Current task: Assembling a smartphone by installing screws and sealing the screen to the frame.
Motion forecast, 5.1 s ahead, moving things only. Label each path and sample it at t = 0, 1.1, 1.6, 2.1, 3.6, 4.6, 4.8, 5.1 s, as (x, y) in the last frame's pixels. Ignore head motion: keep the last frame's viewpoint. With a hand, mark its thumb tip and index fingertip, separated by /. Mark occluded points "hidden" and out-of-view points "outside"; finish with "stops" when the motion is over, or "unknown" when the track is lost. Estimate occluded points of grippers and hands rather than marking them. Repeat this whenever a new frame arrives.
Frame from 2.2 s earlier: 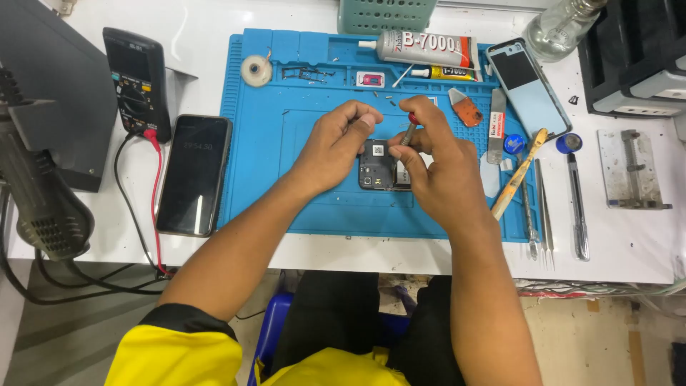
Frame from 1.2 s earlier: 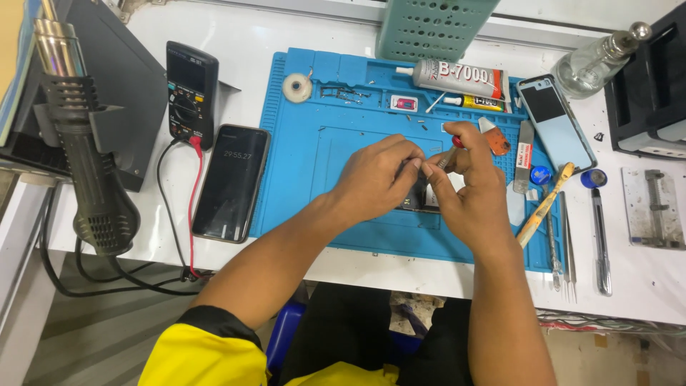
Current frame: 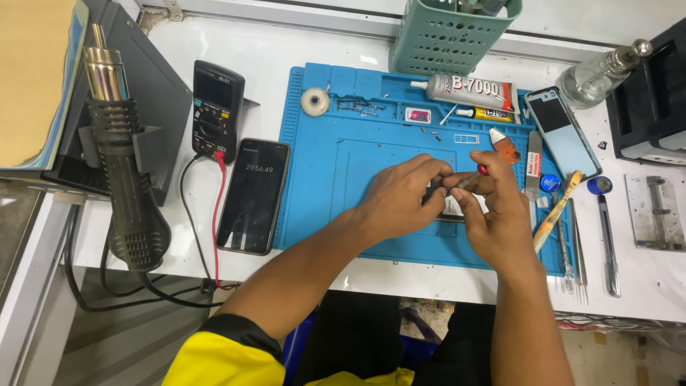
smartphone with black screen: (450, 204) (453, 204) (452, 205) (451, 200) (467, 198) (490, 193) (495, 196) (491, 188)
red-capped precision screwdriver: (467, 181) (476, 180) (466, 181) (480, 184) outside (671, 244) stops
left hand: (439, 189)/(448, 181) (441, 182)/(444, 184) (439, 184)/(439, 186) (434, 175)/(439, 176) (434, 226)/(432, 171) (445, 208)/(469, 160) (437, 196)/(477, 162) (441, 177)/(452, 121)
right hand: (460, 192)/(472, 153) (463, 191)/(494, 150) (461, 190)/(494, 151) (467, 192)/(490, 155) (635, 201)/(641, 192) (614, 228)/(620, 219) (574, 208)/(590, 185) (520, 209)/(528, 197)

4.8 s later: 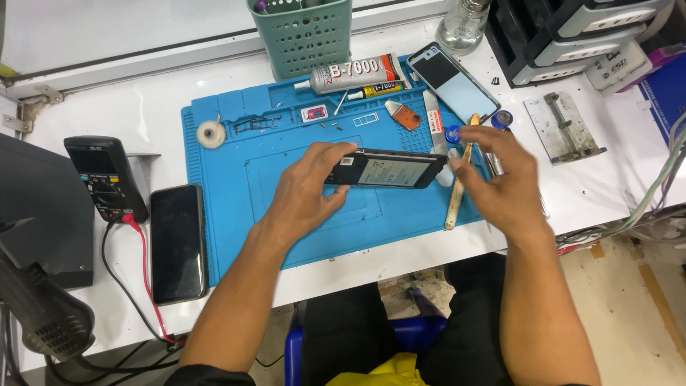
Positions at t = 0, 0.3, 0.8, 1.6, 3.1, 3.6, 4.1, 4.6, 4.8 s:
smartphone with black screen: (386, 169) (376, 165) (314, 158) (311, 160) (274, 155) (272, 151) (277, 154) (281, 158) (284, 167)
light blue phone back cover: (453, 85) (453, 85) (453, 85) (453, 85) (446, 75) (448, 43) (491, 27) (324, 142) (307, 153)
left hand: (341, 187)/(354, 145) (334, 169)/(309, 117) (328, 153)/(334, 135) (311, 140)/(328, 133) (234, 134)/(288, 118) (217, 139)/(280, 113) (219, 139)/(300, 117) (227, 136)/(302, 111) (234, 144)/(304, 119)
right hand: (455, 157)/(459, 132) (413, 173)/(412, 161) (327, 198)/(327, 188) (318, 236)/(337, 162) (462, 107)/(464, 98) (472, 85)/(469, 87) (507, 72)/(503, 76) (368, 156)/(359, 138) (341, 182)/(338, 147)

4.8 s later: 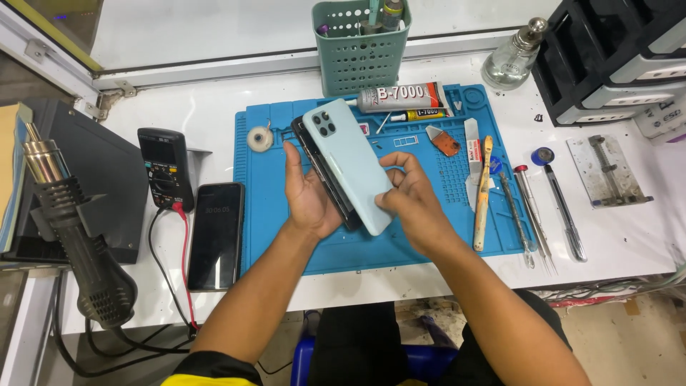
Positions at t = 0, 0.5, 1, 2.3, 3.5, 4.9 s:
smartphone with black screen: (327, 177) (338, 168) (340, 169) (322, 157) (324, 157) (346, 185)
light blue phone back cover: (349, 166) (341, 164) (340, 167) (324, 157) (325, 158) (348, 184)
left hand: (285, 150)/(351, 135) (286, 150)/(357, 138) (326, 152)/(357, 141) (304, 148)/(335, 122) (307, 133)/(319, 144) (339, 149)/(349, 171)
right hand: (380, 197)/(380, 164) (337, 215)/(370, 164) (335, 218)/(367, 165) (341, 211)/(346, 191) (342, 206)/(339, 216) (357, 200)/(375, 232)

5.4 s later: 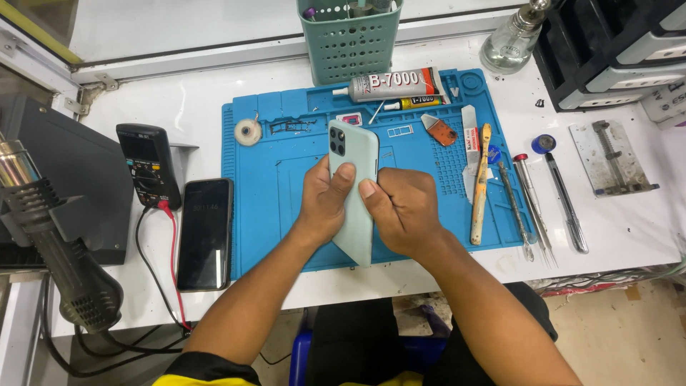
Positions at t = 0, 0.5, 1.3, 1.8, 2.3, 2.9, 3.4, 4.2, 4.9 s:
smartphone with black screen: (354, 188) (353, 183) (380, 168) (354, 187) (353, 190) (411, 172) (404, 166) (404, 165) (401, 161)
light blue phone back cover: (354, 188) (353, 183) (380, 168) (354, 187) (353, 190) (412, 173) (405, 167) stops
left hand: (354, 155)/(354, 175) (366, 185)/(338, 184) (324, 151)/(331, 136) (350, 169)/(333, 148) (325, 163)/(357, 150) (391, 206)/(395, 165) (382, 191)/(384, 165) (380, 192)/(387, 174) (371, 187)/(373, 163)
right hand: (368, 175)/(382, 213) (388, 167)/(347, 145) (432, 126)/(403, 125) (374, 163)/(356, 157) (378, 159)/(351, 162) (478, 126)/(451, 137) (424, 150)/(408, 124) (397, 171)/(419, 146) (426, 148)/(458, 129)

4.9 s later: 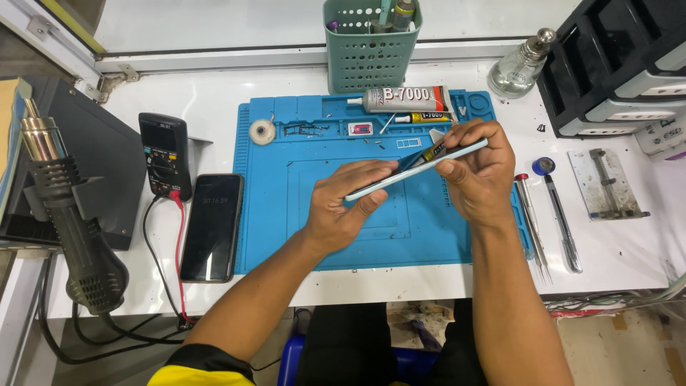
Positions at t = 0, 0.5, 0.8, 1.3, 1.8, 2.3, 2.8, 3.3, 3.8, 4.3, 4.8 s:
smartphone with black screen: (416, 167) (414, 159) (413, 159) (407, 168) (396, 193) (328, 140) (345, 137) (352, 142) (389, 179) (458, 156) (517, 149)
light blue phone back cover: (416, 169) (414, 160) (413, 160) (407, 169) (397, 194) (328, 140) hidden hidden hidden hidden hidden
left hand: (386, 189)/(390, 167) (375, 184)/(389, 159) (371, 180)/(383, 164) (383, 183)/(388, 172) (392, 212)/(404, 201) (312, 137)/(344, 139) (348, 140)/(347, 139) (362, 155)/(345, 148) (398, 199)/(389, 175) (385, 188)/(395, 183) (379, 173)/(382, 162)
right hand: (439, 157)/(470, 142) (436, 147)/(461, 134) (432, 147)/(456, 134) (414, 166)/(445, 145) (404, 189)/(423, 153) (357, 207)/(352, 176) (389, 177)/(393, 161) (402, 179)/(397, 155) (411, 167)/(395, 159) (480, 138)/(486, 148) (536, 137)/(517, 129)

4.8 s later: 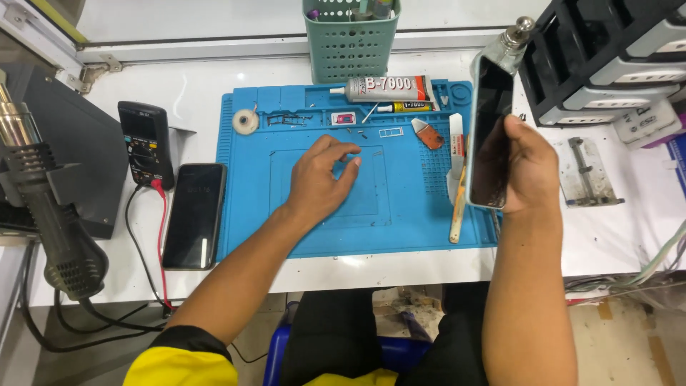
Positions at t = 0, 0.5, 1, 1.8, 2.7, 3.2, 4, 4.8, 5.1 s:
smartphone with black screen: (490, 133) (457, 157) (461, 153) (422, 160) (429, 162) (430, 164) (432, 167) (393, 177) (394, 177)
SIM card tray: (390, 133) (390, 133) (384, 132) (371, 129) (380, 123) (385, 130) (387, 133) hidden hidden
left hand: (357, 159)/(360, 149) (391, 139)/(383, 136) (398, 137)/(394, 140) (360, 122)/(347, 128) (379, 133)/(365, 141) (381, 138)/(371, 149) (384, 136)/(382, 122) (361, 144)/(380, 99) (364, 144)/(381, 100)
right hand: (508, 121)/(490, 114) (468, 135)/(459, 135) (466, 134)/(458, 141) (429, 142)/(415, 138) (432, 143)/(416, 134) (438, 144)/(426, 140) (435, 141)/(425, 137) (394, 151)/(377, 136) (398, 155)/(378, 141)

